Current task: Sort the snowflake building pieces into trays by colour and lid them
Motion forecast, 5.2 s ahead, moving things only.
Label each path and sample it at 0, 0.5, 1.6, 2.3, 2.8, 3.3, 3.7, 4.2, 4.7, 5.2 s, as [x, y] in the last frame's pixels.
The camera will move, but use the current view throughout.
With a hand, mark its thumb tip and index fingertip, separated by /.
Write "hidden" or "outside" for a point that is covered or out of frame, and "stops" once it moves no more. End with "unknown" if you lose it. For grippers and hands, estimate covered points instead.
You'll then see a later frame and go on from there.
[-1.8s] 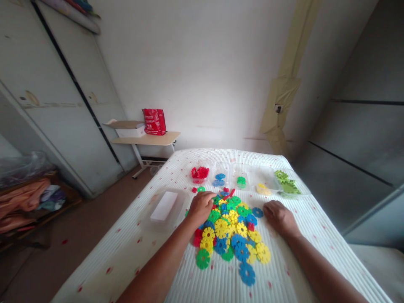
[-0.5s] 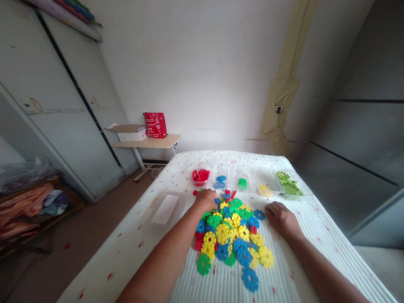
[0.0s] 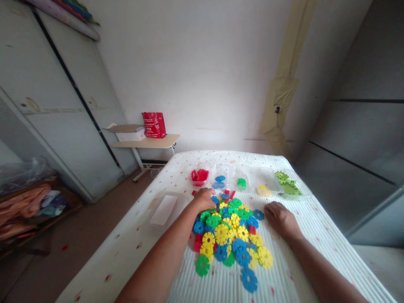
bunch of blue snowflake pieces: [215, 199] [219, 200] [225, 194] [222, 179] stops
left hand: [214, 207]/[214, 195] [215, 206]/[219, 200] [229, 200]/[226, 198] [223, 176]/[223, 168] [201, 220]/[206, 214] [201, 221]/[204, 216] stops
right hand: [266, 209]/[266, 214] [266, 209]/[267, 214] [267, 209]/[266, 214] [267, 208]/[267, 214] [268, 211]/[264, 210] [267, 219]/[260, 207] [267, 219]/[260, 208] [260, 242]/[260, 235] [258, 237]/[254, 227] [258, 237]/[259, 237]

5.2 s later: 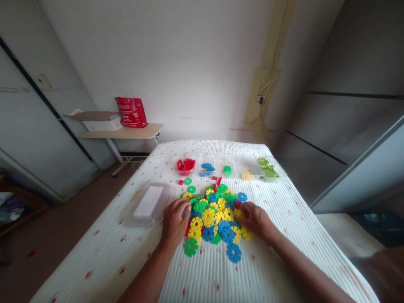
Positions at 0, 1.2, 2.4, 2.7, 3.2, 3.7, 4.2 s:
bunch of yellow snowflake pieces: [239, 213] [245, 211] [246, 179] [245, 170] stops
right hand: [241, 216]/[243, 216] [247, 212]/[247, 216] [246, 182]/[248, 180] [253, 169]/[253, 164] [249, 193]/[247, 194] stops

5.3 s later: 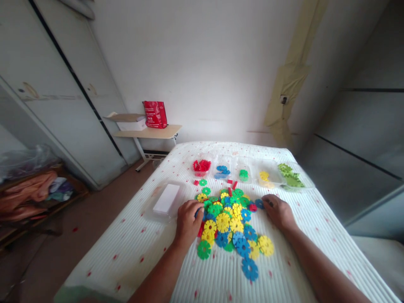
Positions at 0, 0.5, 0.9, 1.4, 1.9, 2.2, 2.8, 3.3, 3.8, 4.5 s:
small red connector block: [252, 207] [252, 207] [252, 207] [252, 207] [252, 207] [252, 207] [252, 207] [252, 207] [261, 230] [265, 231]
left hand: [201, 209]/[204, 207] [201, 209]/[204, 207] [195, 194]/[201, 190] [195, 187]/[200, 186] [198, 165]/[203, 156] [197, 190]/[206, 187] [199, 212]/[203, 208] stops
right hand: [265, 201]/[262, 202] [264, 202]/[262, 202] [264, 202]/[262, 202] [264, 201]/[262, 202] [265, 202]/[262, 203] [264, 202]/[262, 202] [265, 208]/[258, 198] [262, 207]/[257, 202] [261, 213]/[255, 208] [257, 210]/[254, 203]

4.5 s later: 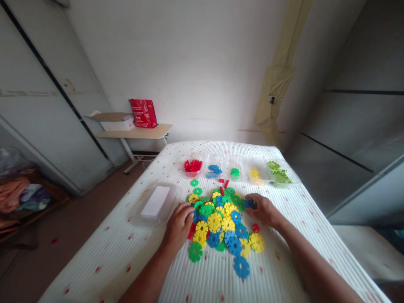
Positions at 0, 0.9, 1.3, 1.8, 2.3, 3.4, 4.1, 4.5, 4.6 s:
blue snowflake piece: [249, 204] [237, 203] [216, 165] hidden hidden hidden hidden hidden hidden
right hand: [248, 208]/[245, 201] [238, 209]/[233, 200] [214, 169]/[215, 161] [254, 196]/[251, 197] [255, 198]/[252, 198] [239, 206]/[231, 195] stops

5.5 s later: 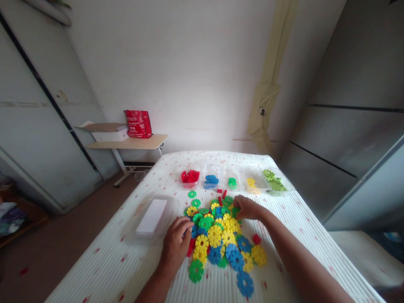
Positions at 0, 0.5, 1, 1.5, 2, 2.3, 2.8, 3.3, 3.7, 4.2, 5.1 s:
bunch of green snowflake pieces: [235, 210] [236, 199] [229, 199] [229, 200] [229, 201] [231, 197] [225, 200] [225, 200] [226, 199] [232, 180] [230, 182]
left hand: [188, 228]/[193, 227] [188, 228]/[194, 227] [188, 228]/[194, 227] [188, 228]/[193, 227] [188, 228]/[193, 227] [188, 228]/[193, 227] [188, 228]/[193, 227] [188, 228]/[193, 227] [188, 228]/[194, 227] [188, 227]/[193, 227] [207, 241]/[205, 220]
right hand: [240, 217]/[236, 209] [237, 205]/[232, 197] [227, 202]/[227, 199] [232, 206]/[226, 200] [231, 207]/[226, 199] [232, 202]/[229, 197] [225, 206]/[223, 199] [225, 206]/[222, 199] [227, 206]/[226, 201] [232, 179]/[230, 172] [237, 283]/[231, 238]

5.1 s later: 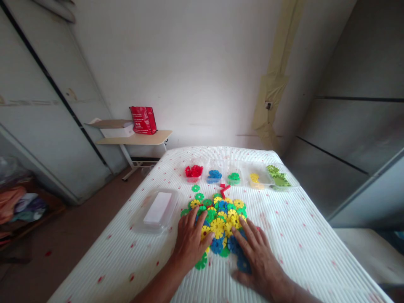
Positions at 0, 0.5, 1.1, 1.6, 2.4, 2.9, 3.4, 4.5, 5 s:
bunch of red connector blocks: [225, 187] [225, 187] [225, 187] [220, 188] [211, 193] [208, 192] [209, 191] [204, 174] [194, 170]
left hand: [210, 233]/[208, 213] [225, 223]/[229, 216] [206, 204]/[210, 199] [207, 196]/[203, 192] [202, 202]/[207, 202] [195, 204]/[201, 200] [201, 204]/[207, 206] [202, 177]/[204, 175] [204, 194]/[205, 194]
right hand: [238, 272]/[233, 231] [240, 212]/[239, 197] [231, 194]/[227, 189] [226, 190]/[224, 186] [218, 197]/[213, 196] [245, 195]/[239, 196] [254, 196]/[249, 194] stops

